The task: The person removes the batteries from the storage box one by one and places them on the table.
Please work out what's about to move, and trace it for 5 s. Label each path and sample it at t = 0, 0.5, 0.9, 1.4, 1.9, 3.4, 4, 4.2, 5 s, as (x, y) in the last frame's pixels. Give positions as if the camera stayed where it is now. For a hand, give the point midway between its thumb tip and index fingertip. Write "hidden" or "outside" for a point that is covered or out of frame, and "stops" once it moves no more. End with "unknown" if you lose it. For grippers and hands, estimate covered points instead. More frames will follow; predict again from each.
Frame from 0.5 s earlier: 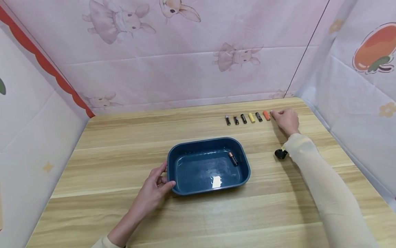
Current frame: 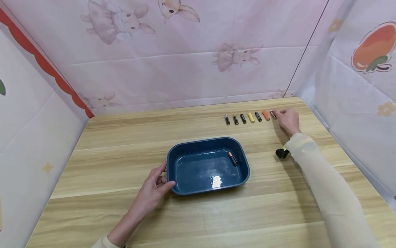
black and copper battery: (233, 158) (233, 158) (233, 158) (233, 158) (233, 158) (217, 162) (210, 157) (209, 152) (237, 109)
right hand: (272, 112) (277, 102) (278, 93) (259, 110) (229, 145) (215, 165) (206, 161) (205, 157) (232, 113)

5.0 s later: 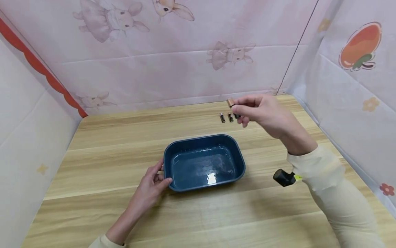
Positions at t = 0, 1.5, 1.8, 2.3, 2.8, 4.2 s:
black and copper battery: (233, 106) (286, 90) (287, 94) (283, 104) (277, 110) (273, 111)
right hand: (228, 109) (280, 90) (281, 95) (278, 104) (271, 111) (269, 112)

